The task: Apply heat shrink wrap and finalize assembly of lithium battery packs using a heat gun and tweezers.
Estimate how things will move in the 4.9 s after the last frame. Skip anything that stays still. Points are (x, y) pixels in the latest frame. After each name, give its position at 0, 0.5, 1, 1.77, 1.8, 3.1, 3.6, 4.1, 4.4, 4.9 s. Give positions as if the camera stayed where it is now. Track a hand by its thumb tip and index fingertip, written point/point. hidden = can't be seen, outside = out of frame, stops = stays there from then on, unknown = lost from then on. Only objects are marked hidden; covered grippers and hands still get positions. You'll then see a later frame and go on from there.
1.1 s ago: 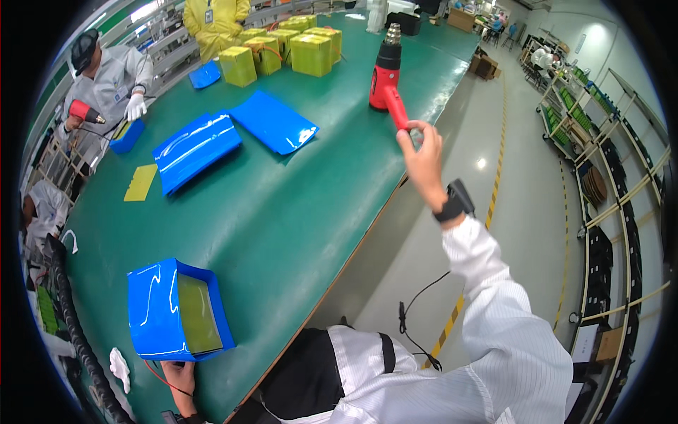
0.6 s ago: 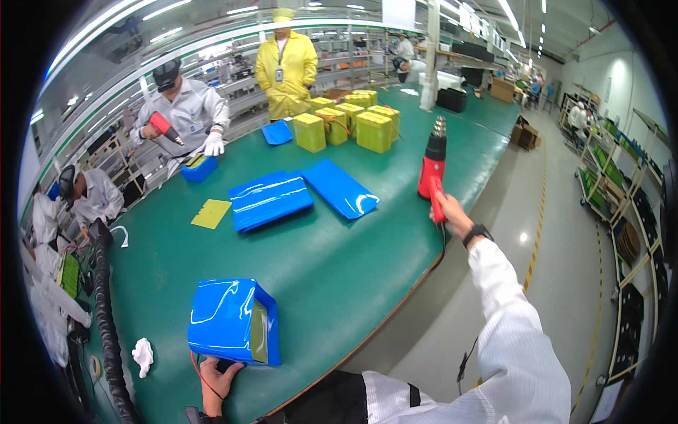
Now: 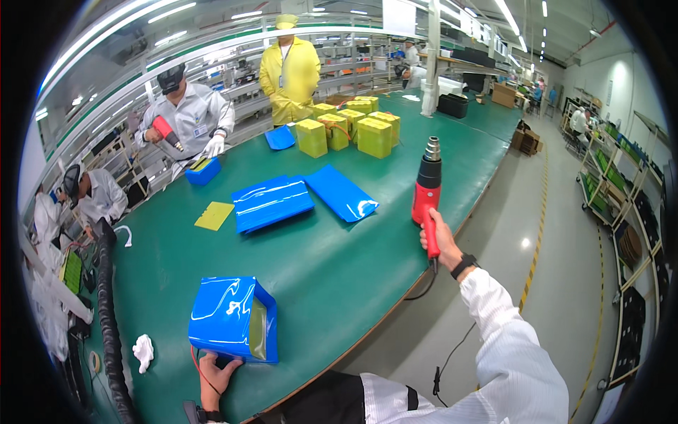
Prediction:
red heat gun: (427, 195) (454, 226) (426, 261) (363, 276) (363, 274) (364, 303) (363, 322) (368, 328) (388, 327) (408, 316)
battery pack in blue shrink wrap: (233, 319) (230, 323) (224, 325) (225, 325) (225, 324) (222, 328) (222, 325) (223, 324) (226, 321) (233, 321)
left hand: (240, 364)/(226, 359) (236, 366)/(228, 359) (230, 368)/(221, 362) (233, 366)/(226, 361) (233, 366)/(226, 362) (229, 369)/(222, 365) (232, 368)/(225, 362) (223, 363)/(223, 366) (214, 355)/(217, 370) (195, 351)/(212, 345)
right hand: (432, 208)/(425, 226) (451, 255)/(448, 257) (428, 291)/(435, 274) (378, 297)/(383, 278) (377, 297)/(382, 278) (378, 322)/(380, 302) (382, 341)/(383, 320) (385, 345)/(387, 325) (408, 343)/(404, 322) (421, 328)/(420, 310)

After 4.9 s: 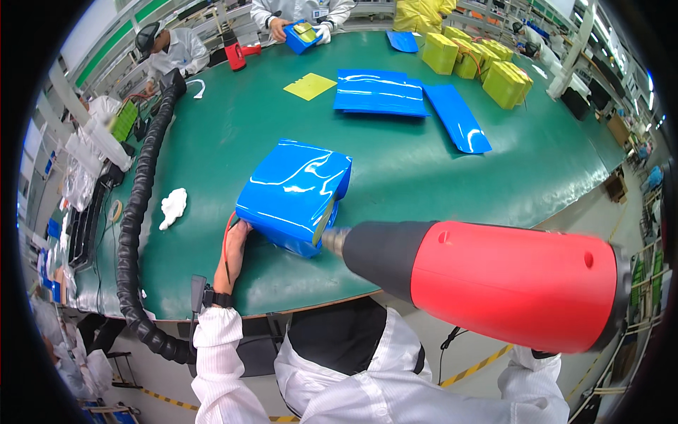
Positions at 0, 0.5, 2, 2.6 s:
red heat gun: (487, 278) (489, 266) (485, 151) (479, 145)
battery pack in blue shrink wrap: (295, 196) (296, 194) (291, 198) (273, 203)
left hand: (236, 216)/(258, 215) (233, 219)/(250, 212) (234, 228)/(244, 216) (217, 228)/(228, 213)
right hand: (489, 297)/(503, 278) (504, 294)/(517, 277) (489, 185)/(497, 165) (486, 179)/(493, 160)

